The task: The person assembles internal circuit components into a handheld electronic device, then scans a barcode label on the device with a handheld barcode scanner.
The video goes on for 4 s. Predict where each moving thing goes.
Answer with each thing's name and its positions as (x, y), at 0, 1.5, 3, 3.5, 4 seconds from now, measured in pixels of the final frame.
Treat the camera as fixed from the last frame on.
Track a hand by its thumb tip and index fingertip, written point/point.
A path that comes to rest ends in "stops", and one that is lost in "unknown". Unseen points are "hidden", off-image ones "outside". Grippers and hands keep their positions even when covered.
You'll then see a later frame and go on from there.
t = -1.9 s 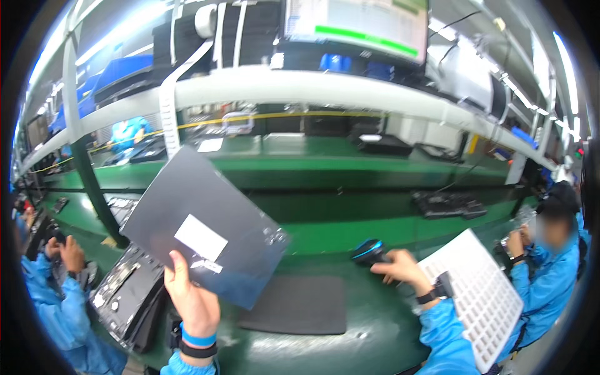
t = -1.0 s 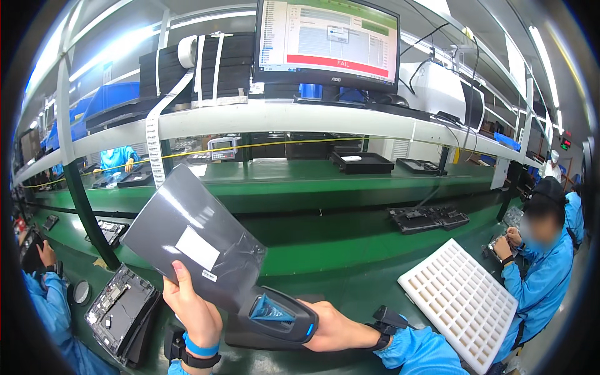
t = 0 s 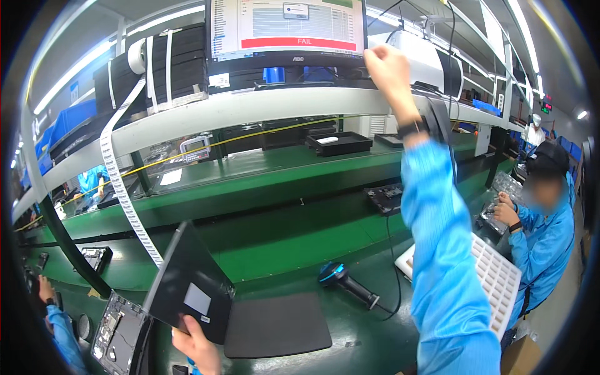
gray tablet back housing: (190, 286) (254, 321) (257, 321) (267, 323) (268, 315)
circuit board with metal shield: hidden (264, 330) (263, 306) (267, 305) (268, 301)
left hand: (186, 317)/(184, 303) (257, 341)/(253, 326) (241, 315)/(240, 303) (253, 325)/(249, 304) (258, 322)/(253, 302)
right hand: (364, 54)/(369, 55) (282, 337)/(273, 322) (282, 305)/(276, 299) (303, 318)/(291, 302) (295, 305)/(289, 292)

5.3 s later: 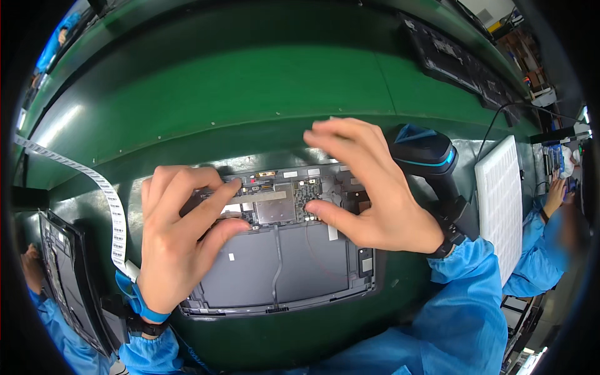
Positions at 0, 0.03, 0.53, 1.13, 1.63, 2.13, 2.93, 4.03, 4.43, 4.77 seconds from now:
gray tablet back housing: (277, 242) (278, 241) (271, 243) (249, 255) (208, 99) (183, 50) stops
gray tablet back housing: (441, 52) (441, 52) (441, 52) (441, 52) (441, 52) (441, 52) (441, 52) (373, 40) (306, 283) (295, 329)
black foam pad: (381, 267) (381, 267) (381, 267) (341, 306) (273, 142) (254, 69) stops
black foam pad: hidden hidden hidden hidden hidden hidden hidden (411, 82) (393, 271) (393, 271)
long white strip of barcode labels: (92, 175) (92, 175) (92, 175) (92, 175) (68, 117) (73, 105) hidden hidden hidden hidden
small barcode sticker: hidden hidden hidden hidden hidden (160, 233) (389, 145) (355, 158) (417, 176) (381, 159)
circuit board with metal shield: (274, 202) (276, 201) (267, 206) (254, 217) (188, 75) (68, 81) stops
circuit board with metal shield: hidden hidden hidden hidden hidden hidden (469, 64) (399, 33) (341, 312) (304, 313)
left hand: (239, 232)/(231, 188) (238, 233)/(231, 187) (228, 239)/(221, 190) (171, 238)/(164, 237) (129, 232)/(122, 229) (161, 235)/(165, 229) (297, 169)/(291, 166) (251, 39)/(249, 29) (163, 237)/(149, 194) (213, 309)/(181, 278)
right hand: (319, 206)/(308, 146) (319, 205)/(309, 135) (310, 212)/(291, 121) (342, 275)/(359, 220) (279, 149)/(291, 97) (177, 237)/(170, 223) (382, 173)/(391, 152) (351, 190)/(361, 169) (401, 205)/(420, 179) (373, 206)/(387, 165)

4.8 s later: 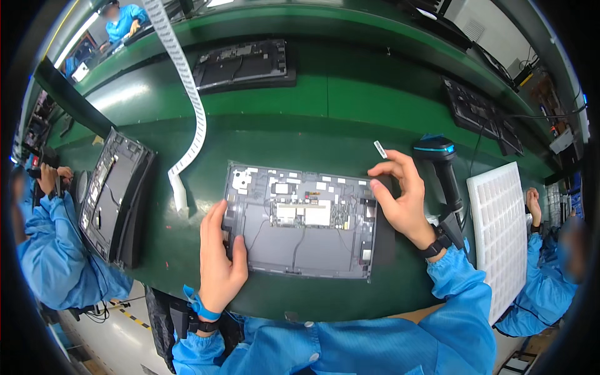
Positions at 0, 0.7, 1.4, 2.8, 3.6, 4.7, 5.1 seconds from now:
gray tablet back housing: (300, 223) (329, 225) outside (409, 70) (353, 212) (341, 210) (341, 210)
black and blue barcode scanner: (439, 161) (439, 161) (439, 161) (407, 226) (441, 166) (406, 241) (406, 225)
small barcode sticker: (380, 149) (373, 148) (327, 115) (372, 151) hidden hidden hidden
circuit board with metal shield: (309, 214) (335, 220) hidden hidden (358, 207) (343, 248) (352, 247)
left hand: (235, 241)/(223, 203) (286, 272)/(317, 243) (263, 83)/(296, 89) (359, 131)/(355, 145) (337, 254)/(361, 228) (299, 170)/(297, 164) (337, 250)/(333, 225)
right hand: (373, 184)/(384, 153) (378, 169)/(380, 155) (338, 116)/(325, 130) (393, 248)/(410, 211) (426, 176)/(434, 169) (396, 269)/(391, 250) (404, 248)/(405, 233)

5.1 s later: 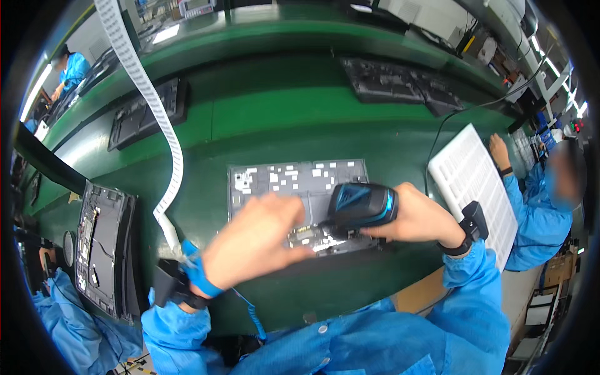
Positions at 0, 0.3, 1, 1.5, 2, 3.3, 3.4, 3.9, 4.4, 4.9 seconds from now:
gray tablet back housing: (298, 206) (300, 216) (309, 213) (309, 213) (309, 213) (328, 204) (330, 204) (341, 194) (349, 201) (317, 216)
black and blue barcode scanner: (362, 206) (396, 152) (419, 147) stops
circuit board with metal shield: (317, 238) (325, 237) (304, 183) (309, 193) (313, 191) (328, 189) (330, 190) (340, 185) (346, 192) (320, 200)
left hand: (305, 245)/(295, 223) (310, 252)/(296, 238) (266, 212)/(267, 197) (323, 271)/(342, 253) (280, 205)/(283, 184) (292, 211)/(293, 185) (294, 211)/(295, 186) (303, 209)/(306, 184) (306, 212)/(312, 187) (274, 174)/(261, 157)
right hand: (368, 228)/(366, 215) (396, 163)/(413, 152) (325, 171)/(324, 171) (332, 188)/(324, 183) (333, 187)/(326, 183) (363, 211)/(370, 207) (368, 214)/(379, 209) (369, 210)/(369, 194) (369, 212)/(363, 192) (360, 214)/(351, 195)

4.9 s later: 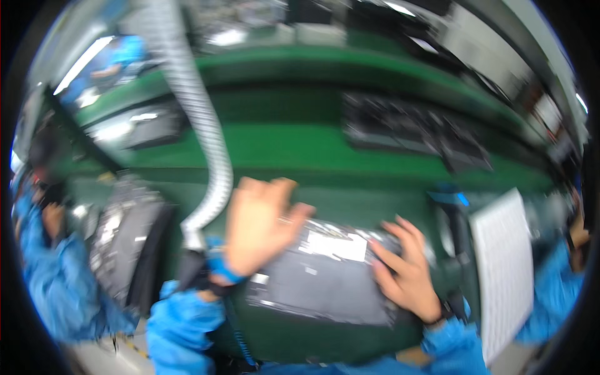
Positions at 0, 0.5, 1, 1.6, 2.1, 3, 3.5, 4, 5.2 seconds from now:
gray tablet back housing: (323, 272) (312, 292) (313, 280) (266, 126) stops
gray tablet back housing: (389, 122) (389, 122) (389, 122) (393, 119) (388, 96) (331, 212) (328, 222) stops
black foam pad: (404, 153) (404, 153) (404, 153) (380, 143) (364, 176) (313, 263) stops
long white strip of barcode labels: (199, 108) (199, 108) (199, 108) (199, 108) (199, 108) (199, 108) (199, 108) (219, 65) (221, 71)
left hand: (304, 210)/(294, 190) (326, 218)/(332, 210) (338, 253)/(330, 247) (355, 126)/(347, 127) (347, 95)/(345, 93) (273, 228)/(260, 228) (219, 219)/(204, 218) (222, 211)/(214, 208) (226, 212)/(215, 202)
right hand: (380, 266)/(375, 246) (400, 260)/(401, 239) (385, 322)/(399, 279) (387, 317)/(401, 278) (390, 248)/(398, 210) (414, 130)/(407, 122) (403, 136)/(398, 128) (403, 135)/(397, 129) (397, 139)/(392, 133)

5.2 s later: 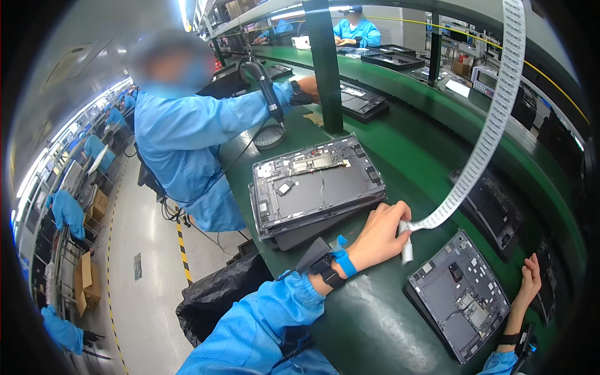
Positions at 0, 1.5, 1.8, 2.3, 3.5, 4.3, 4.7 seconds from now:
gray tablet back housing: (459, 295) (459, 295) (459, 295) (474, 292) (435, 320) (552, 138) (527, 90)
long white strip of barcode labels: (490, 136) (517, 178) (504, 147) (502, 156) (502, 156) (502, 156) hidden
small barcode sticker: hidden (424, 248) (446, 251) (476, 347) (561, 288) (553, 260) (555, 197)
left hand: (408, 232)/(407, 218) (417, 250)/(416, 247) (415, 255)/(413, 252) (422, 311)/(457, 289) (404, 353)/(445, 340) (557, 259)/(564, 247) (517, 137)/(526, 116)
right hand: (527, 269)/(527, 262) (447, 256)/(449, 249) (454, 261)/(453, 259) (470, 368)/(493, 336) unknown

